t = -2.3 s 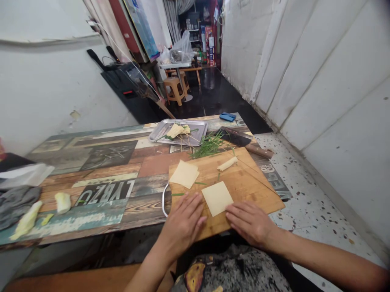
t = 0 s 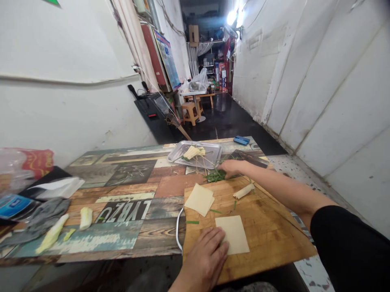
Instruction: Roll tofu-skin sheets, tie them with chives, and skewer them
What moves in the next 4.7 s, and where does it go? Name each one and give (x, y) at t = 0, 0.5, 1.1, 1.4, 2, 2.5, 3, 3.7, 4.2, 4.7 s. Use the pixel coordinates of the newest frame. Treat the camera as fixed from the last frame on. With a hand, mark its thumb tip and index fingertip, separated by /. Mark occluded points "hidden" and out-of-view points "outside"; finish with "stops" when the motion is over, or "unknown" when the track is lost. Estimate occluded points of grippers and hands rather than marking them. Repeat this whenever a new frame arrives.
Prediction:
bunch of green chives: (216, 175) (211, 163) (220, 155) (222, 153) (229, 160) (229, 160) (230, 155) (231, 162) (233, 161) (222, 165)
left hand: (223, 253)/(229, 246) (222, 254)/(229, 244) (228, 158)/(225, 158) (222, 161)/(225, 165) (219, 160)/(219, 161) (217, 157)/(217, 162) (203, 158)/(207, 157) (238, 163)/(230, 170) (228, 160)/(222, 167) unknown
right hand: (227, 180)/(220, 172) (220, 164)/(222, 166) (215, 148)/(221, 153) (223, 150)/(224, 153) (235, 155)/(233, 156) (230, 155)/(234, 160) (236, 153)/(237, 159) (233, 159)/(235, 164) (235, 157)/(242, 160) (225, 165)/(222, 167)

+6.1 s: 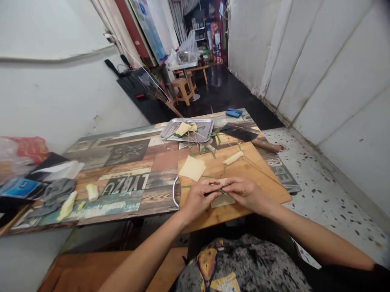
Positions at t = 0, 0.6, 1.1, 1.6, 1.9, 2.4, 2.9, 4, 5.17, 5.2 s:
square tofu-skin sheet: (222, 195) (220, 190) (220, 188) (219, 186) (218, 187) (220, 188) (218, 188) stops
left hand: (220, 193)/(224, 188) (220, 205)/(225, 197) (221, 202)/(225, 196) (218, 197)/(223, 196) (214, 196)/(222, 188) (217, 193)/(221, 195) (212, 195)/(221, 193) (218, 193)/(220, 195) (213, 191)/(220, 187) (213, 191)/(220, 186)
right hand: (227, 191)/(222, 195) (230, 206)/(226, 200) (228, 199)/(227, 199) unknown

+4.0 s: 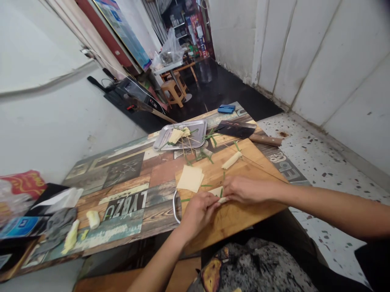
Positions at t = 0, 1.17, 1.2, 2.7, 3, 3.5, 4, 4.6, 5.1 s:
square tofu-skin sheet: (218, 195) (219, 193) (219, 193) (218, 191) (219, 187) stops
tofu-skin roll on a bamboo skewer: (232, 161) (232, 161) (232, 161) (232, 161) (232, 161) (231, 161) (233, 179) (236, 209) (234, 207)
left hand: (220, 203)/(223, 205) (214, 201)/(221, 195) (214, 202)/(221, 195) (217, 193)/(222, 194) (219, 194)/(221, 190) (219, 192)/(222, 189) (220, 192)/(222, 189) stops

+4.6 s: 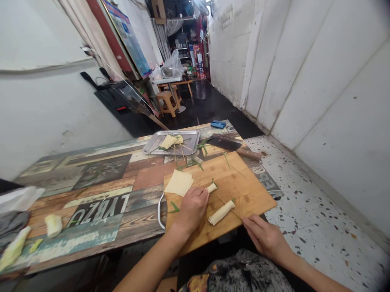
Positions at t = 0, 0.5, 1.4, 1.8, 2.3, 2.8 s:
square tofu-skin sheet: (209, 189) (209, 190) (209, 189) (209, 190) (209, 186) (222, 162)
tofu-skin roll on a bamboo skewer: (221, 213) (220, 211) (215, 204) (213, 195) (211, 192) (225, 165)
left hand: (210, 194)/(208, 196) (209, 193)/(209, 197) (209, 196)/(211, 195) (211, 198)/(211, 197) (209, 195)/(212, 191) (223, 171)/(222, 169)
right hand: (249, 226)/(240, 220) (247, 225)/(238, 218) (239, 216)/(231, 212) (231, 206)/(229, 209) (228, 198)/(227, 203) (236, 172)/(237, 176)

